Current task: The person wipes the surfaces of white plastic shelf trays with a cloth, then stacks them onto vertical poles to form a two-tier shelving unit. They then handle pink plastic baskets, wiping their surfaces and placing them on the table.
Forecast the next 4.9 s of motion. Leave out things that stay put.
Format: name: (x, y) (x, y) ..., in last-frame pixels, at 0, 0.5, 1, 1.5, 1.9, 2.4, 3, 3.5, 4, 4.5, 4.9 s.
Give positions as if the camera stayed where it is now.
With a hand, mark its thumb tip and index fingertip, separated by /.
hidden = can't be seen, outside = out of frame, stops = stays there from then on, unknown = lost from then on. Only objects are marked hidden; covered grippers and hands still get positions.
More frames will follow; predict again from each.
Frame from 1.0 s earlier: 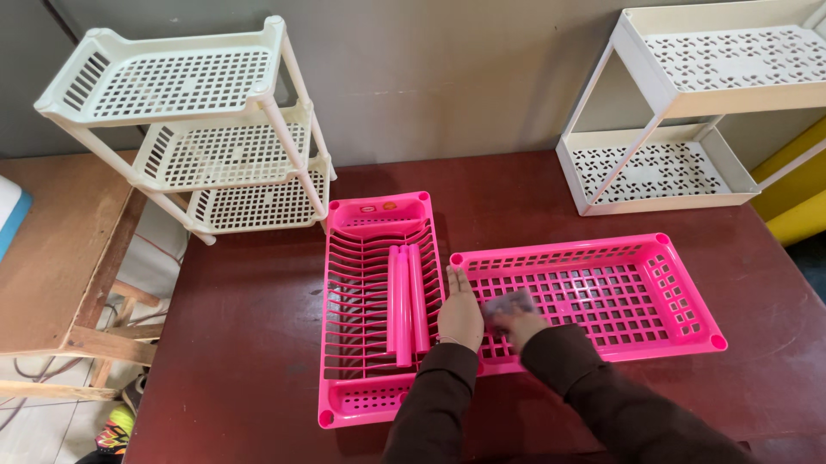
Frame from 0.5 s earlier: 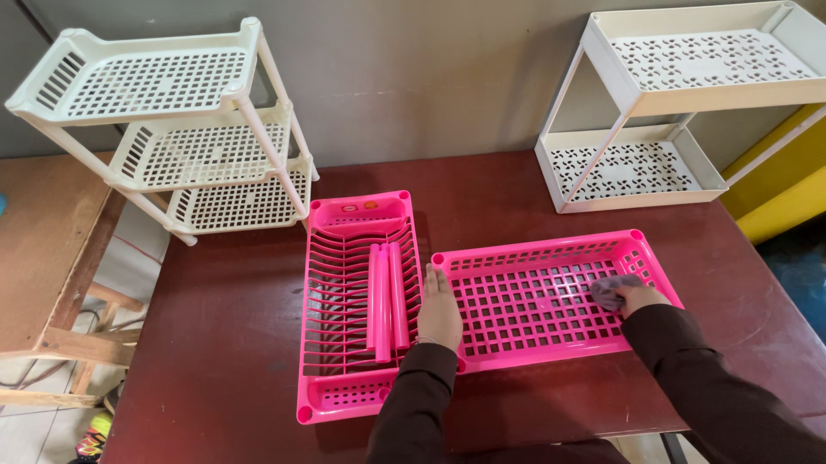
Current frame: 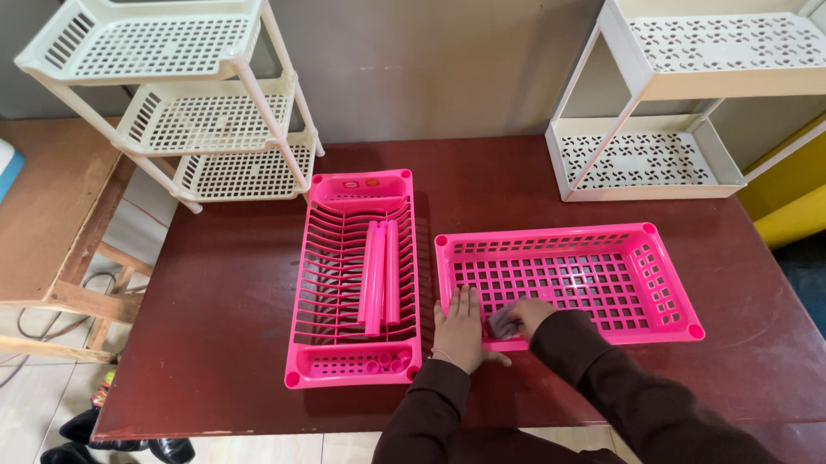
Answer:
small gray cloth: (503, 321) (552, 316) (569, 326) (492, 327) (616, 310) (514, 318) (500, 319) (625, 305) (539, 300) (493, 299) (625, 280)
left hand: (509, 367)/(469, 286) (495, 357)/(468, 276) (476, 364)/(461, 279) (478, 365)/(469, 283) (476, 365)/(469, 286) (476, 367)/(469, 287) (482, 365)/(474, 288) (478, 365)/(471, 287) (477, 367)/(470, 290) (479, 364)/(473, 314) (476, 365)/(466, 340)
right hand: (520, 328)/(503, 325) (563, 325)/(557, 315) (585, 333)/(572, 325) (494, 344)/(487, 328) (618, 323)/(619, 307) (520, 332)/(514, 329) (498, 330)/(494, 325) (613, 308)/(611, 300) (542, 315)/(539, 301) (496, 318)/(489, 300) (626, 284)/(625, 275)

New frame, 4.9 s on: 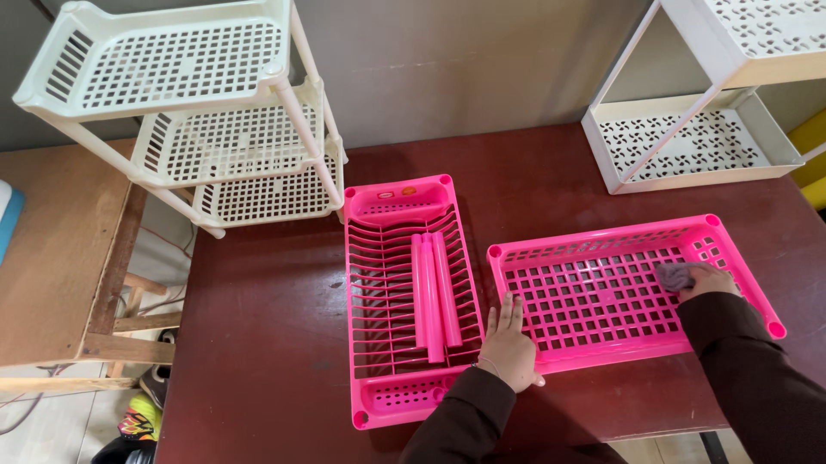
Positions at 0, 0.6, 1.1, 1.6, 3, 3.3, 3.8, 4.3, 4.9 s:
small gray cloth: (675, 276) (612, 261) (519, 275) (648, 256) (526, 288) (523, 271) (547, 327) (562, 334) (674, 313)
left hand: (540, 385)/(524, 357) (533, 386)/(519, 349) (534, 383)/(528, 349) (537, 385)/(523, 357) (539, 387)/(525, 330) (541, 388)/(525, 332) (545, 385)/(534, 306) (546, 381)/(534, 306) (531, 366)/(526, 326)
right hand: (677, 281)/(674, 270) (627, 276)/(611, 263) (517, 293)/(508, 283) (642, 266)/(648, 255) (533, 322)/(512, 307) (518, 295)/(505, 280) (552, 344)/(542, 346) (581, 343)/(569, 327) (681, 316)/(680, 301)

